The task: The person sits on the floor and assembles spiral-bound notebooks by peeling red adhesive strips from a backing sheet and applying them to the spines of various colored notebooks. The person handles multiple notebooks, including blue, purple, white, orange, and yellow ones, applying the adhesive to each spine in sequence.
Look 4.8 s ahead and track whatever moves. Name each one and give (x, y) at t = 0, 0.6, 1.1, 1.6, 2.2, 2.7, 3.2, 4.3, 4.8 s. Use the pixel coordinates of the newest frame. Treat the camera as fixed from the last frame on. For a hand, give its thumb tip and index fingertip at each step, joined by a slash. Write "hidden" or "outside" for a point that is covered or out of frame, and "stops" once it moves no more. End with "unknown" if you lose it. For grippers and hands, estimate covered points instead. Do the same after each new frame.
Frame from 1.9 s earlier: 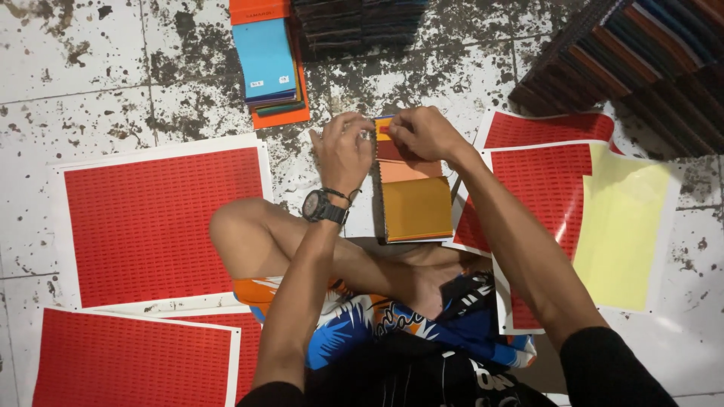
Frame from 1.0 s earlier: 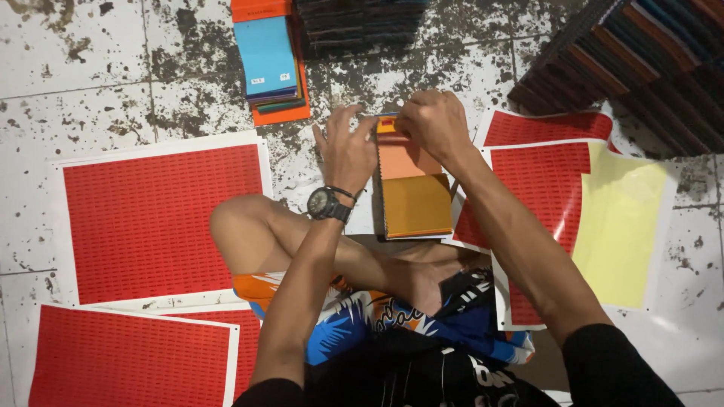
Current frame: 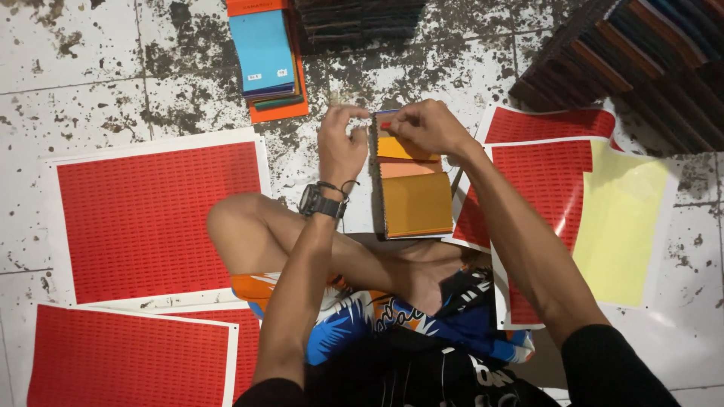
small red sticker: hidden hidden hidden (386, 140) (392, 130) (385, 121) (387, 120) hidden hidden
left hand: (351, 130)/(366, 115) (367, 139)/(380, 129) (357, 133)/(369, 116) (392, 98)/(397, 92) (350, 108)/(354, 100) (371, 141)/(381, 130) (371, 135)/(379, 127) (360, 96)/(364, 84) (356, 129)/(363, 122)
right hand: (393, 130)/(391, 131) (391, 127)/(394, 129) (401, 118)/(410, 122) (398, 141)/(391, 135) (397, 132)/(395, 134) (390, 124)/(388, 124) (401, 120)/(404, 115) (397, 146)/(394, 147) (399, 124)/(396, 128)

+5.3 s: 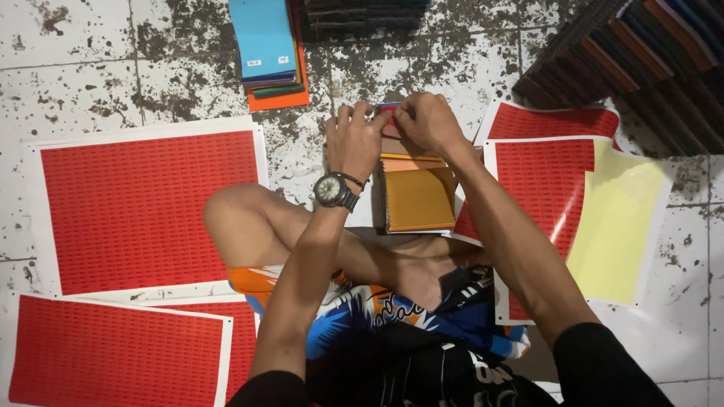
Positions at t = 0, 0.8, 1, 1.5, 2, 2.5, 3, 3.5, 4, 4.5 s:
small red sticker: hidden (358, 148) (367, 145) (393, 134) (392, 114) (391, 115) (393, 115) hidden hidden hidden
left hand: (374, 124)/(388, 116) (363, 94)/(369, 78) (377, 89)/(381, 76) (355, 84)/(353, 72) (364, 124)/(374, 119) (379, 127)/(387, 120) (367, 128)/(380, 107) (373, 136)/(384, 121) (372, 116)/(386, 117) (384, 141)/(392, 124)
right hand: (396, 118)/(398, 117) (408, 156)/(406, 145) (402, 137)/(394, 131) (404, 135)/(402, 138) (397, 119)/(400, 126) (404, 119)/(408, 106) (412, 121)/(419, 124) (423, 161)/(410, 119) (421, 134)/(411, 122) (425, 226)/(420, 209)

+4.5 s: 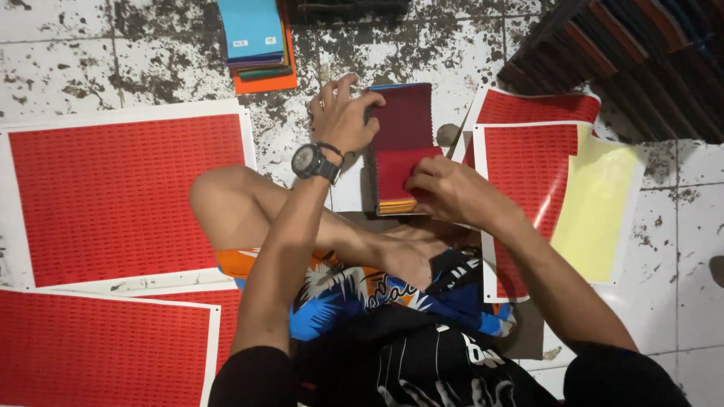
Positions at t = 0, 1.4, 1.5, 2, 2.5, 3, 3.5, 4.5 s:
red sticker sheet with exposed yellow backing: (562, 208) (564, 221) (563, 218) (591, 217) (571, 218) (571, 219) (576, 216) (579, 216)
small red sticker: hidden (551, 177) (552, 175) (578, 169) hidden hidden hidden hidden
left hand: (373, 122)/(381, 105) (539, 207)/(557, 168) (539, 208)/(558, 169) (582, 191)/(570, 163) (546, 192)/(580, 149) (543, 194)/(578, 144) (544, 193)/(578, 143) (550, 183)/(600, 135)
right hand: (415, 204)/(410, 187) (549, 182)/(558, 177) (548, 182)/(554, 177) (583, 175)/(581, 172) (549, 174)/(559, 169) (548, 173)/(554, 173) (551, 174)/(561, 171) (550, 170)/(560, 167)

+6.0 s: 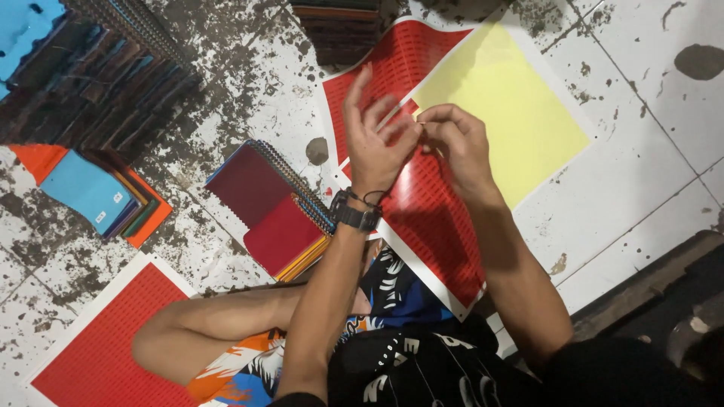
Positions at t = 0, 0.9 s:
right hand: (429, 131)/(421, 123) (418, 104)/(419, 110)

